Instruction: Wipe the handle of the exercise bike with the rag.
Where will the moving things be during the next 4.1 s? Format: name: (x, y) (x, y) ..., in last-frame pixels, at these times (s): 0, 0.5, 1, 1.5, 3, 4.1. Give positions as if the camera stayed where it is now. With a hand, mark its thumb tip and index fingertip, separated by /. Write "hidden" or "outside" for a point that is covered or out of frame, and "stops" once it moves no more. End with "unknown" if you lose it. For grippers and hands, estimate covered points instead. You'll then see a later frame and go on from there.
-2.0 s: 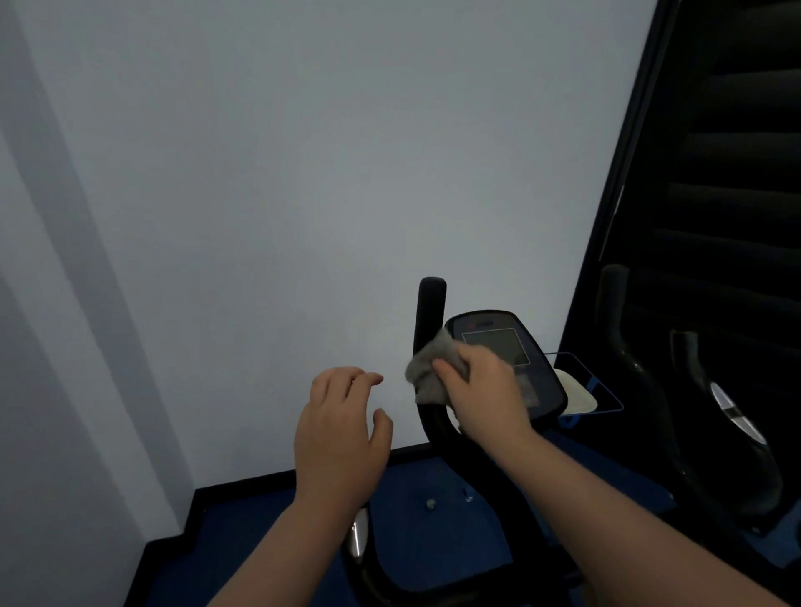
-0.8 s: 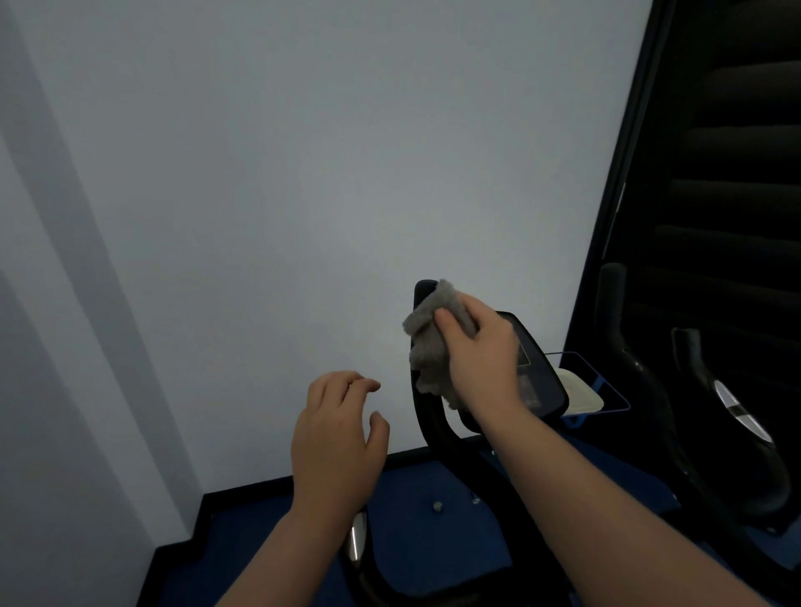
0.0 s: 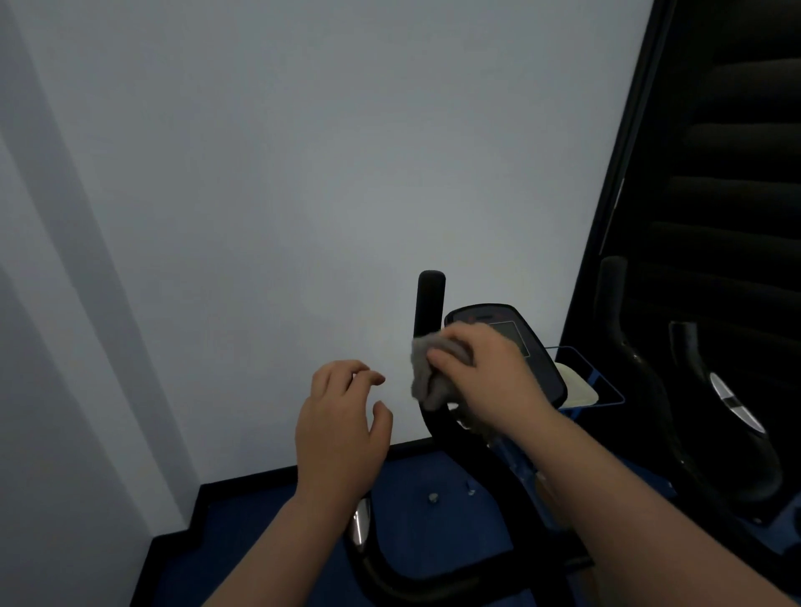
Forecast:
grey rag: (434, 368) (440, 368) (425, 295) (413, 317) (429, 373) (516, 482)
left hand: (376, 406)/(380, 384) (376, 404)/(381, 386) (376, 404)/(382, 389) (374, 406)/(380, 390) (371, 406)/(379, 394) (477, 576)/(472, 525)
right hand: (430, 350)/(426, 345) (435, 358)/(435, 346) (422, 295)/(426, 279) (407, 297)/(406, 281) (428, 364)/(427, 373) (511, 487)/(506, 494)

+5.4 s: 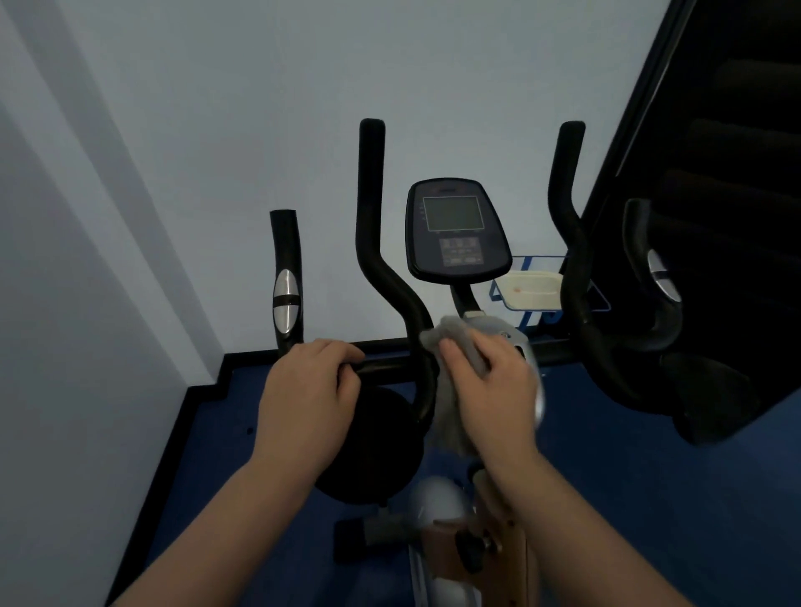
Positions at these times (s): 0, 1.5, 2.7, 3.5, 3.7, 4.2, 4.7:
grey rag: (451, 370) (455, 352) (429, 326) (435, 398) (423, 345) (427, 345) (418, 353)
left hand: (343, 364)/(360, 355) (380, 358)/(379, 350) (380, 352)/(382, 346) (372, 353)/(377, 346) stops
right hand: (442, 344)/(438, 337) (452, 343)/(461, 343) (429, 289)/(427, 283) (430, 373)/(424, 358) (426, 306)/(423, 298) (432, 308)/(433, 305) (421, 319)/(429, 320)

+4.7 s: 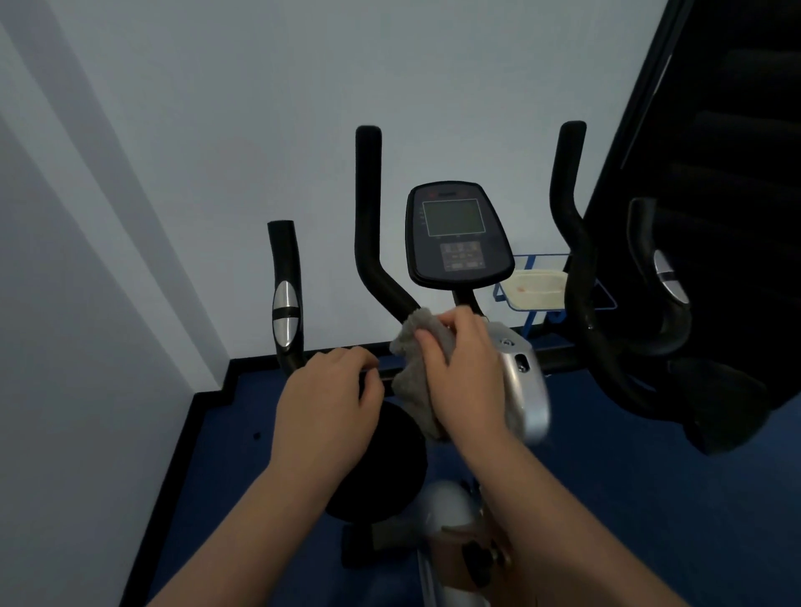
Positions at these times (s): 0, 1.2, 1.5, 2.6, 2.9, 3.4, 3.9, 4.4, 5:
grey rag: (419, 363) (426, 389) (434, 409) (400, 331) (387, 315) (365, 288) (359, 173) (359, 193) (364, 265)
left hand: (372, 364)/(379, 356) (372, 364)/(377, 356) (373, 368)/(379, 361) (282, 265)/(289, 235) (297, 253)/(288, 207) (301, 263)/(290, 216) (301, 269)/(292, 219) (304, 271)/(291, 218) (307, 266)/(289, 212)
right hand: (421, 328)/(430, 328) (425, 372)/(432, 376) (432, 402)/(437, 404) (398, 293)/(406, 299) (392, 292)/(396, 294) (365, 252)/(382, 260) (360, 139)/(371, 143) (365, 170)/(381, 175) (354, 240)/(368, 234)

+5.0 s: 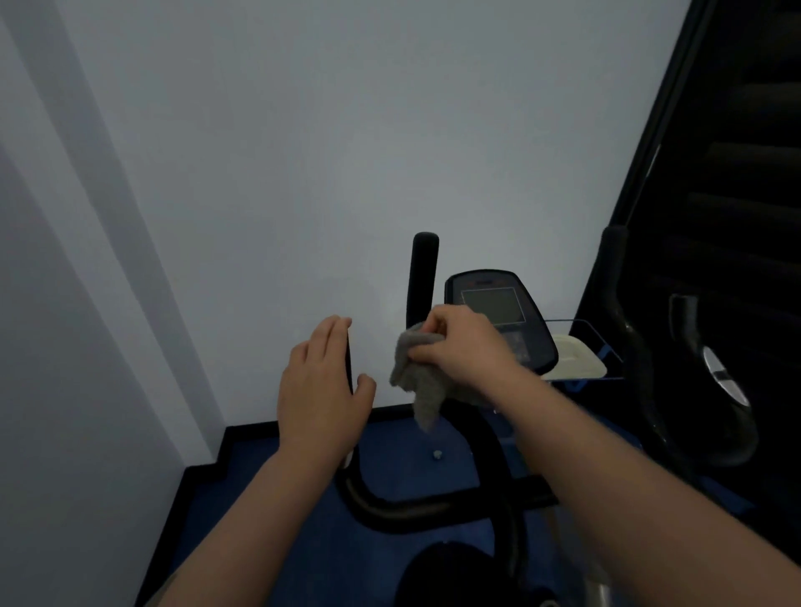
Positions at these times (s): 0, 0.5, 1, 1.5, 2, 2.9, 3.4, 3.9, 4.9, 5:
grey rag: (422, 373) (501, 453) (524, 546) (540, 584) (532, 493) (535, 505) (554, 524) (551, 486) (540, 488) (530, 490)
left hand: (362, 374)/(344, 318) (442, 444)/(424, 384) (445, 539)/(449, 503) (428, 572)/(428, 530) (426, 577)/(430, 534) (427, 580)/(434, 537) (434, 577)/(434, 540) (464, 525)/(442, 486) (463, 539)/(448, 520) (463, 540)/(449, 522)
right hand: (410, 346)/(426, 341) (471, 442)/(487, 422) (508, 539)/(533, 542) (531, 549)/(538, 546) (533, 457)/(529, 455) (527, 473)/(525, 465) (540, 490)/(540, 485) (553, 437)/(545, 444) (543, 480)/(531, 471) (527, 454)/(518, 461)

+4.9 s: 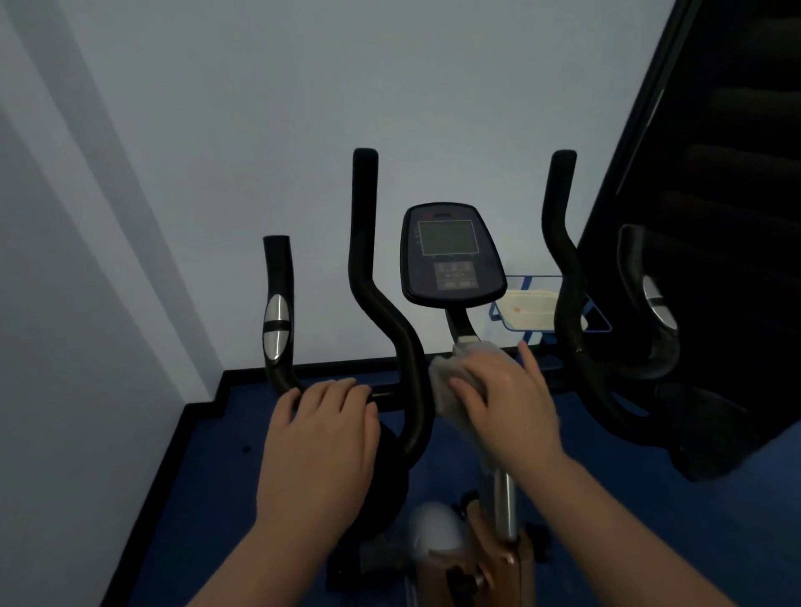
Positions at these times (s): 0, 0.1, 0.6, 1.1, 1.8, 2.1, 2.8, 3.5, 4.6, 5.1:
grey rag: (454, 386) (446, 388) (377, 380) (339, 396) (355, 398) (338, 400) (268, 374) (279, 284) (275, 357) (285, 390)
left hand: (364, 410)/(363, 404) (364, 412)/(363, 406) (318, 432)/(320, 387) (314, 433)/(312, 390) (315, 438)/(305, 390) (312, 438)/(276, 373) (236, 337)/(260, 302) (250, 260)/(264, 229) (246, 325)/(261, 297) (251, 364)/(260, 329)
right hand: (457, 378)/(449, 371) (445, 355)/(441, 365) (385, 370)/(369, 353) (330, 387)/(320, 376) (345, 401)/(346, 390) (328, 405)/(328, 381) (260, 331)/(284, 347) (276, 256)/(278, 236) (260, 348)/(276, 330) (275, 392)/(293, 365)

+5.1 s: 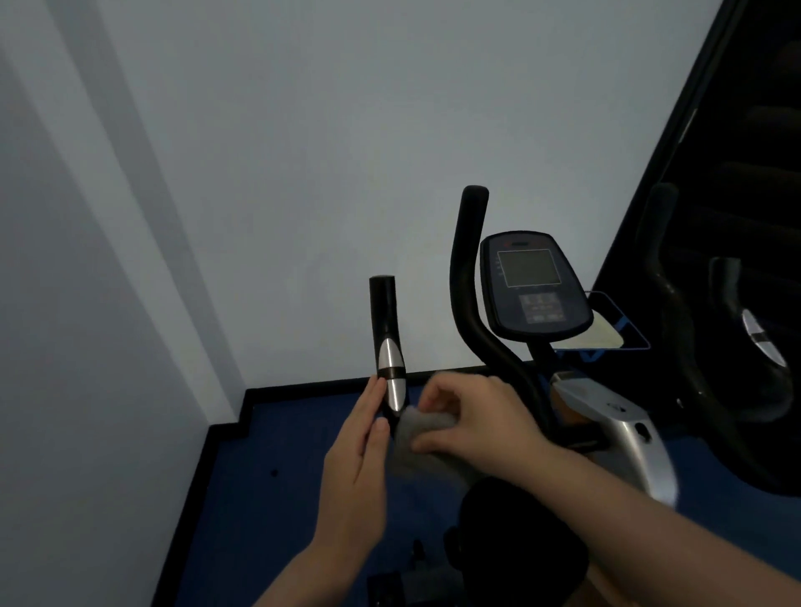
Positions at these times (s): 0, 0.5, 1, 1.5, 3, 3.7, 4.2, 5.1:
grey rag: (419, 444) (479, 449) (458, 450) (619, 444) (585, 449) (572, 486) (559, 459) (559, 426)
left hand: (384, 418)/(384, 377) (412, 452)/(396, 406) (471, 452)/(453, 406) (512, 440)/(495, 403) (511, 446)/(504, 418) (499, 464)/(515, 457) (498, 462)/(513, 452) (502, 439)/(491, 409)
right hand: (410, 447)/(422, 415) (471, 456)/(455, 433) (451, 440)/(440, 423) (592, 409)/(579, 390) (571, 407)/(563, 404) (551, 466)/(565, 461) (548, 428)/(558, 429) (537, 387)/(545, 388)

